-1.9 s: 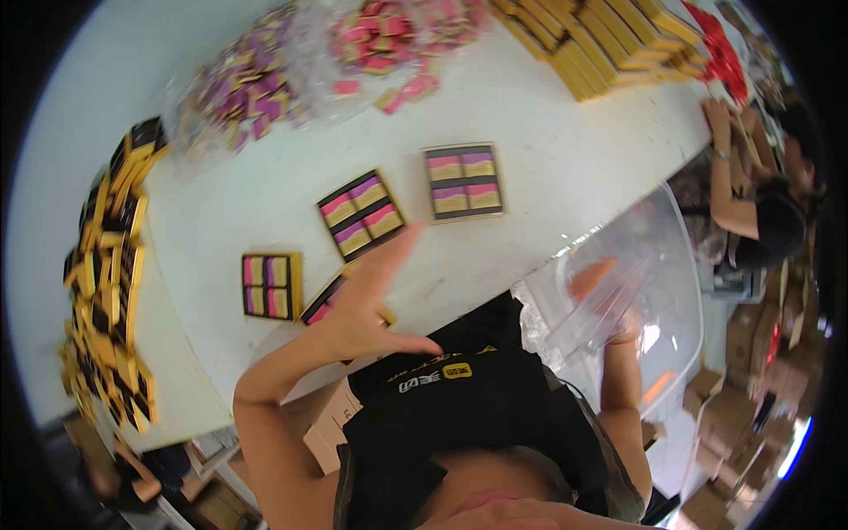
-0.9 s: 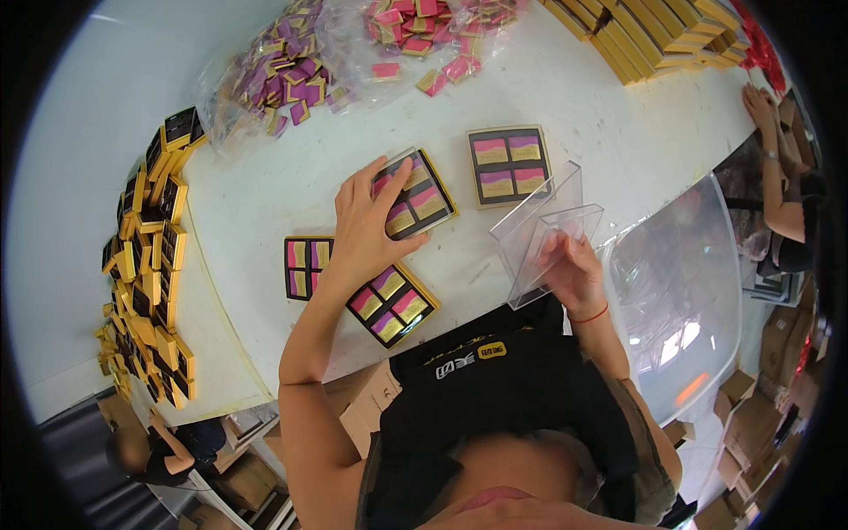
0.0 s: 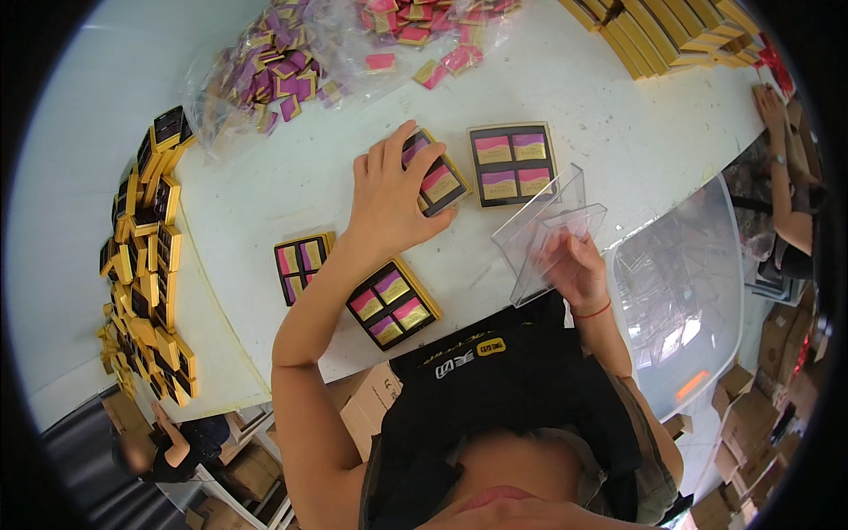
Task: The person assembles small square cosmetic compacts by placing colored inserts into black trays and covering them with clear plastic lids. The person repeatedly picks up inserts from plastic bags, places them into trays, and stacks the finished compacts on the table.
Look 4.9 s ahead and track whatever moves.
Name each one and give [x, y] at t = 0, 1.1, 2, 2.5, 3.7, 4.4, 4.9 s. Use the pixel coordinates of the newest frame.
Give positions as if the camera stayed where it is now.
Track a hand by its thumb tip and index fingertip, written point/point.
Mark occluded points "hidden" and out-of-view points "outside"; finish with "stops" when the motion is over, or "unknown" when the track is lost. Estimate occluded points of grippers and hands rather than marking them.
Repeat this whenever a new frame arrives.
gold tray with pink and purple inserts: [513, 164] [513, 164] [513, 164] [513, 164] [513, 164] [513, 164] [444, 177]
gold tray with pink and purple inserts: [431, 174] [416, 181] [416, 181] [416, 181] [416, 181] [324, 258] [371, 220]
gold tray with pink and purple inserts: [303, 266] [303, 266] [303, 266] [308, 285] [323, 322] hidden hidden
gold tray with pink and purple inserts: [391, 305] [391, 305] [391, 305] [390, 303] [312, 291] [376, 238] [429, 225]
clear plastic lid: [431, 171] [416, 179] [416, 179] [416, 179] [416, 179] [325, 256] [372, 218]
clear plastic lid: [537, 223] [397, 321] [307, 273] [310, 280] hidden hidden hidden
clear plastic lid: [558, 254] [436, 306] [442, 282] [391, 301] [312, 289] hidden hidden
left hand: [442, 210]/[443, 144] [397, 380]/[367, 270] [323, 309]/[280, 233] [336, 316]/[297, 269] [287, 308]/[273, 272] [299, 270]/[313, 238] [316, 225]/[348, 194]
right hand: [572, 242]/[566, 233] [445, 294]/[419, 270] [454, 275]/[434, 248] [420, 347]/[378, 325] [364, 333]/[281, 289] [390, 302]/[292, 224] [475, 248]/[420, 123]

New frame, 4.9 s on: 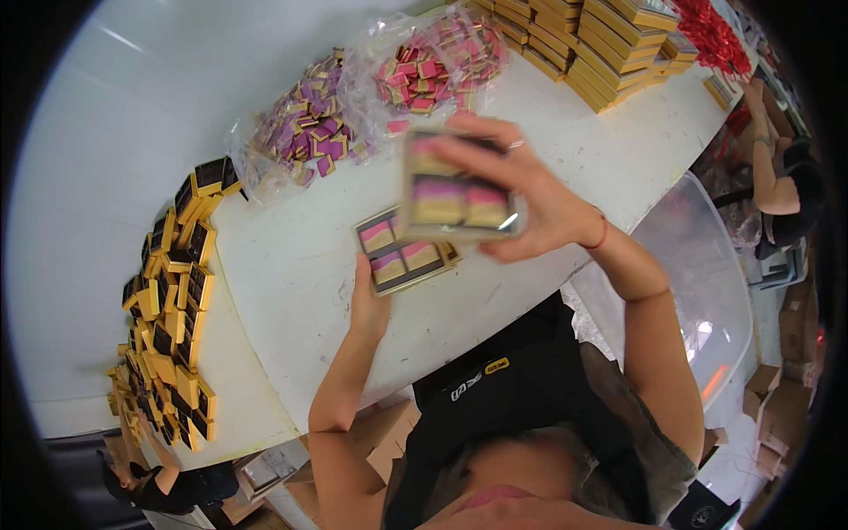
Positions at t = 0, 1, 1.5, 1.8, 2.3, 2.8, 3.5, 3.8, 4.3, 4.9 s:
gold tray with pink and purple inserts: [460, 185] [685, 123] [673, 16] [646, 2] [620, 2] hidden hidden hidden hidden hidden
gold tray with pink and purple inserts: [401, 249] [591, 59] [637, 18] [609, 7] hidden hidden hidden hidden hidden hidden
empty black and gold tray: hidden hidden hidden hidden hidden [193, 247] [269, 303] [264, 308] [278, 288] [344, 287]
empty black and gold tray: hidden hidden hidden hidden hidden hidden [214, 230] [214, 230] [219, 232] [395, 238]
left hand: [356, 254]/[379, 234] [681, 114]/[659, 98] [684, 37]/[637, 10] [698, 114]/[680, 65] [437, 117]/[400, 92] [229, 222]/[200, 227] [304, 306]/[257, 302] [301, 309]/[249, 305] [318, 310]/[268, 286] [375, 315]/[344, 295]
right hand: [486, 241]/[444, 145] [708, 153]/[689, 132] [702, 34]/[679, 24] [672, 11]/[673, 15] [639, 127]/[643, 111] [431, 201]/[421, 185] [251, 235]/[224, 231] [253, 231]/[234, 235] [243, 224]/[229, 228] [404, 251]/[382, 230]

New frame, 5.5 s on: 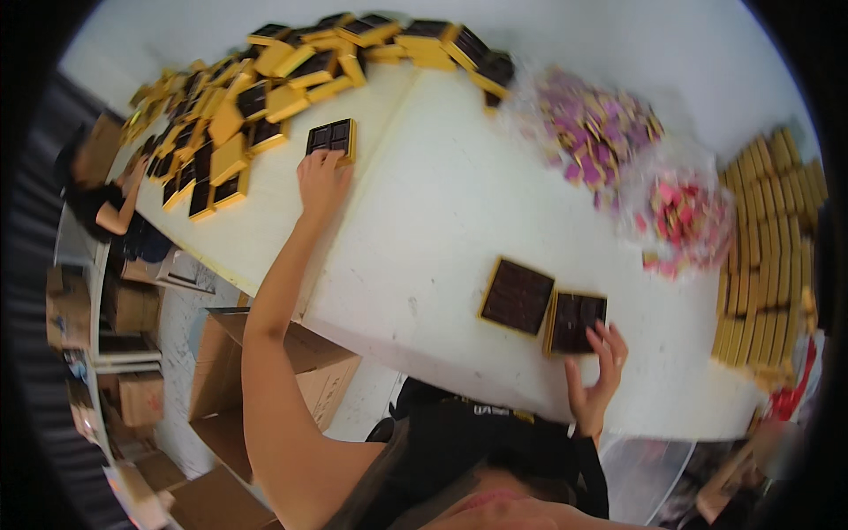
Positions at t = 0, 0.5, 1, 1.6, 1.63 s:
empty black and gold tray: [331, 140] [437, 302] [455, 324] stops
left hand: [348, 172]/[341, 154] [440, 324]/[450, 316] [490, 425]/[502, 419] [452, 353]/[446, 340] [451, 358]/[444, 347]
right hand: [573, 360]/[591, 334] [636, 384]/[644, 372] [577, 463]/[577, 458] [518, 477]/[529, 463] [518, 477]/[529, 462]

